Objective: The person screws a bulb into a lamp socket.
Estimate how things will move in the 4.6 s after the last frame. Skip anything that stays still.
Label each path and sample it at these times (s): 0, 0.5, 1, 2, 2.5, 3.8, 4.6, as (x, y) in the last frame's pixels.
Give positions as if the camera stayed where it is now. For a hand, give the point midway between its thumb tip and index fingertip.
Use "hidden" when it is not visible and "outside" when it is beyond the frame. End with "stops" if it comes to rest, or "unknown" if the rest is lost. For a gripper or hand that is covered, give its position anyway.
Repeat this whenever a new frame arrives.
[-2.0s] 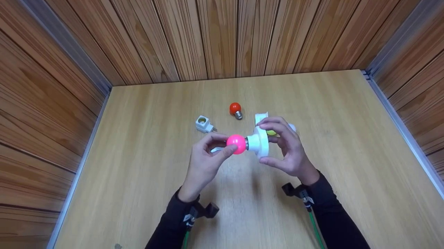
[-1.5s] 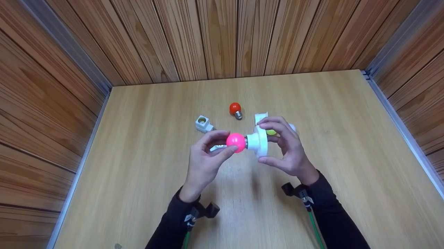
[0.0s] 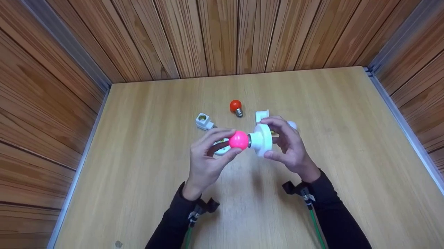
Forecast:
pink light bulb: (239, 140) (239, 140) (238, 140) (245, 146) (244, 145) (284, 150) (294, 156)
round white lamp socket: (262, 140) (263, 140) (261, 140) (256, 155) (255, 155) (288, 162) (289, 164)
left hand: (242, 142) (242, 141) (240, 139) (250, 146) (243, 142) (212, 132) (215, 140)
right hand: (265, 137) (265, 136) (263, 138) (252, 154) (253, 153) (291, 161) (301, 157)

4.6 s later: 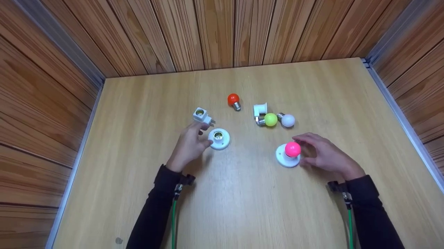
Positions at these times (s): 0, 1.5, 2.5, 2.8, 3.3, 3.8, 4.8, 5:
round white lamp socket: (219, 139) (219, 139) (225, 137) (225, 137) (223, 136) (224, 131) (226, 127) (228, 127)
white light bulb: (288, 121) (288, 121) (289, 120) (289, 120) (289, 120) (292, 116) (282, 117) (276, 119)
left hand: (213, 135) (220, 136) (223, 137) (222, 137) (224, 136) (224, 129) (231, 128) (232, 128)
right hand: (300, 150) (291, 121) (288, 122) (288, 122) (289, 121) (293, 117) (283, 120) (277, 122)

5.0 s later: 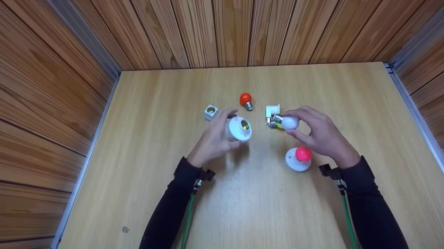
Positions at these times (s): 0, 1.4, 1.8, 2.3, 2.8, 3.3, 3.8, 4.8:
round white lamp socket: (239, 129) (251, 130) stops
white light bulb: (289, 122) (277, 126) stops
left hand: (243, 128) (255, 130) (256, 128) (256, 129) stops
right hand: (289, 125) (280, 127) (281, 126) (284, 129) (283, 130) (282, 131) (280, 129) (279, 129)

